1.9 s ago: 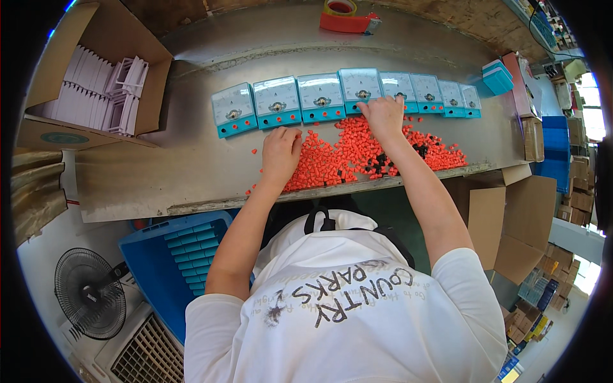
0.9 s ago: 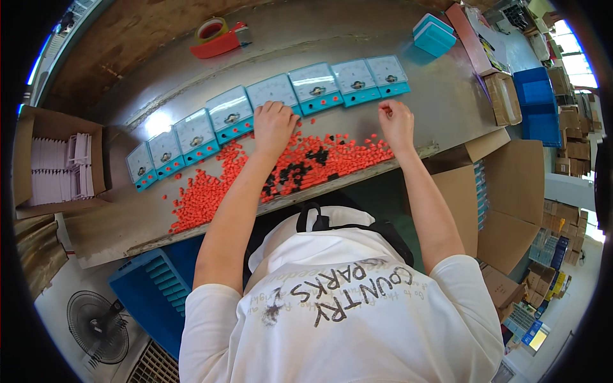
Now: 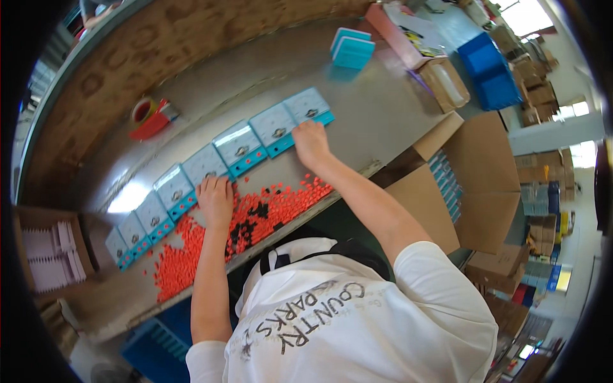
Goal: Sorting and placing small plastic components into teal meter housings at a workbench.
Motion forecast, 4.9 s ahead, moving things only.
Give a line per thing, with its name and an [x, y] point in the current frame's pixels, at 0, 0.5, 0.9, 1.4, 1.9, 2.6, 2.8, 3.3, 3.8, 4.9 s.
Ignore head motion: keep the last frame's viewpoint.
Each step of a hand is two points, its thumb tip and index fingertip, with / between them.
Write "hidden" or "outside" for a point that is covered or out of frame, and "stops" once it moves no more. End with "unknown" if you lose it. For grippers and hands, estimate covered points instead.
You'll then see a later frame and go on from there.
left hand: [229, 184]/[226, 179] [229, 179]/[224, 180] [228, 180]/[221, 180] [225, 179]/[219, 182] [223, 181]/[218, 181] [225, 182]/[223, 176] [220, 182]/[218, 176] [223, 180]/[218, 184] [223, 182]/[220, 179] [218, 186]/[212, 187]
right hand: [300, 138]/[300, 138] [294, 134]/[302, 133] [291, 136]/[298, 132] [307, 109]/[317, 95] [264, 180]/[263, 177] [312, 131]/[314, 129] [317, 121]/[316, 119] [312, 122]/[320, 121] [311, 175]/[312, 173] [322, 120]/[319, 119]

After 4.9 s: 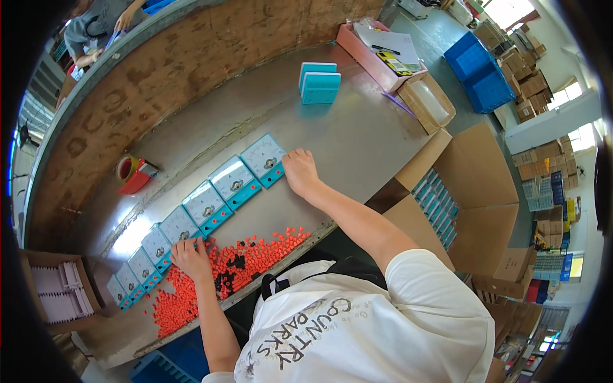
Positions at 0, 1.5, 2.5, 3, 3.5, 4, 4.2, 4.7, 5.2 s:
smartphone with yellow patterned back: [397, 63] [397, 63] [392, 65] [384, 122] stops
white receipt pad with yellow binding: hidden hidden hidden hidden hidden hidden [396, 65] [437, 65] [420, 106]
black marker pen: [385, 49] [385, 49] [385, 49] [385, 49] [385, 49] [385, 49] [393, 44] [408, 20] [408, 20]
left hand: [199, 241]/[193, 242] [204, 219]/[200, 213] [252, 178]/[250, 173] [258, 177]/[257, 172] [256, 179]/[256, 174] [266, 177]/[265, 174] [267, 179]/[266, 175] [283, 168]/[282, 163] [364, 128]/[354, 125]
right hand: [290, 167]/[288, 165] [377, 126]/[380, 133] [395, 77]/[402, 76] [399, 109]/[399, 120] [389, 81]/[394, 77] [395, 70]/[395, 72] [405, 57]/[403, 57] [464, 51]/[462, 46] [424, 93]/[421, 86]

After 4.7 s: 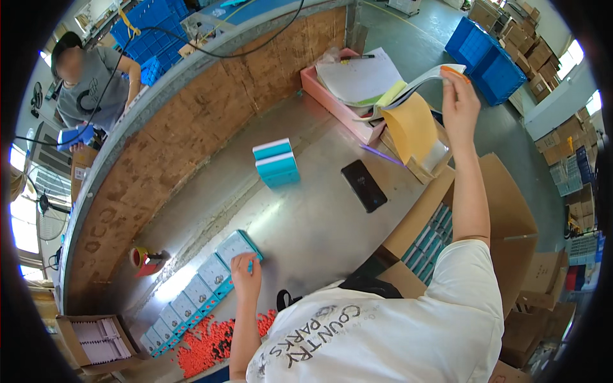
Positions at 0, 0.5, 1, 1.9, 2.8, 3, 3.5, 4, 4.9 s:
white receipt pad with yellow binding: [412, 110] [357, 226] [325, 236] [323, 235] [323, 235] [321, 234] [320, 235] [317, 236] [320, 230]
left hand: [256, 261]/[255, 256] [318, 227]/[317, 212] [299, 245]/[284, 233] [283, 303]/[280, 296] [300, 277]/[291, 266] [304, 263]/[292, 253] [307, 259]/[295, 255] [301, 260]/[296, 253] [305, 260]/[304, 254]
right hand: [447, 80]/[444, 72] [362, 208]/[354, 204] [356, 237]/[350, 233] [317, 284]/[318, 281] [358, 229]/[365, 219] [353, 230]/[361, 219] [352, 234]/[356, 223] [350, 235]/[354, 226] [349, 227]/[345, 223]

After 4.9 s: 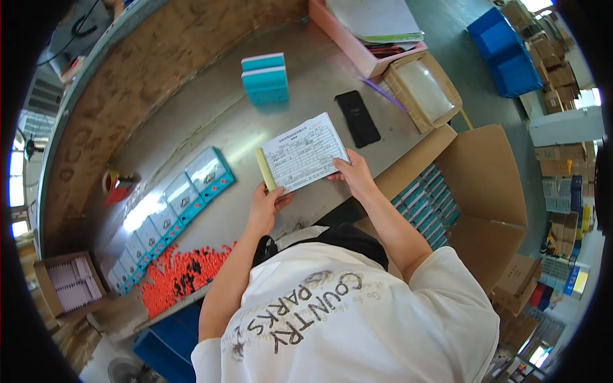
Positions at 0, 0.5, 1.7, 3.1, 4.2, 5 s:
white receipt pad with yellow binding: [303, 155] [363, 108] stops
stack of white and green papers: [376, 18] [376, 18] [372, 12] [372, 17] [369, 17] [424, 28]
bundle of clear plastic bags: [425, 90] [425, 90] [425, 90] [426, 88] [433, 71] [433, 71]
left hand: [281, 188]/[281, 181] [279, 188]/[281, 184] [268, 192]/[272, 190] stops
right hand: [335, 158]/[331, 153] [421, 88]/[424, 84] [400, 36]/[403, 39] [433, 114]/[438, 111] [399, 29]/[400, 34] [456, 47]/[458, 50]

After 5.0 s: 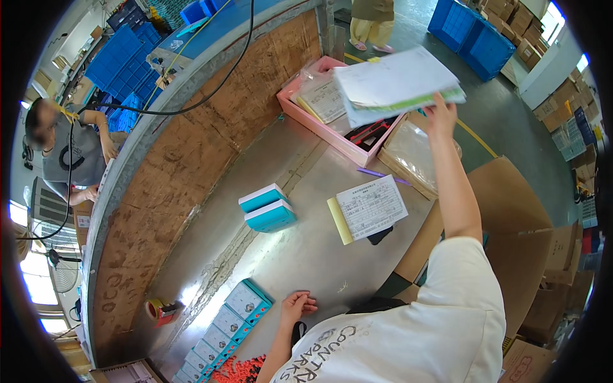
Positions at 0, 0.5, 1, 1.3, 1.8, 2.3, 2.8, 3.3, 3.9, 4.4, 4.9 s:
receipt booklet with yellow pages: [322, 100] [322, 100] [322, 100] [332, 95] [324, 91] [227, 343] [286, 318] [283, 320] [300, 296] [298, 292] [300, 285]
stack of white and green papers: [397, 85] [426, 145] stops
left hand: [305, 295]/[309, 293] [304, 293]/[309, 291] [305, 295]/[309, 294] [304, 296]/[309, 295] [304, 295]/[308, 293] [293, 275]/[298, 264] [294, 306]/[282, 296] [301, 314]/[294, 307] [316, 298]/[308, 284] [313, 299]/[302, 286] [307, 297]/[295, 285]
right hand: [435, 93]/[438, 92] [405, 179]/[397, 184] [324, 116]/[328, 113] [324, 122]/[329, 117] [334, 101]/[338, 100] [358, 182]/[345, 179] [337, 257]/[339, 243] [319, 259]/[321, 258] [366, 219]/[362, 216] [369, 217]/[365, 214] [354, 241]/[355, 228]

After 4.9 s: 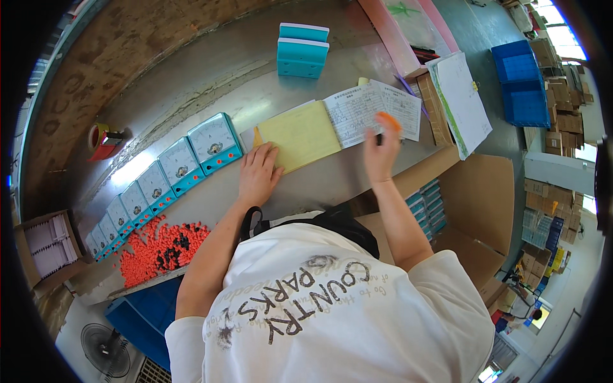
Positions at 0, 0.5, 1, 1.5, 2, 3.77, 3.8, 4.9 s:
receipt booklet with yellow pages: [314, 129] [315, 130] [316, 130] [316, 129] [314, 131] [317, 131] [317, 131] [298, 138]
right hand: [367, 131]/[377, 118] [302, 160]/[308, 145] [303, 153]/[308, 148] [308, 145]/[312, 142] unknown

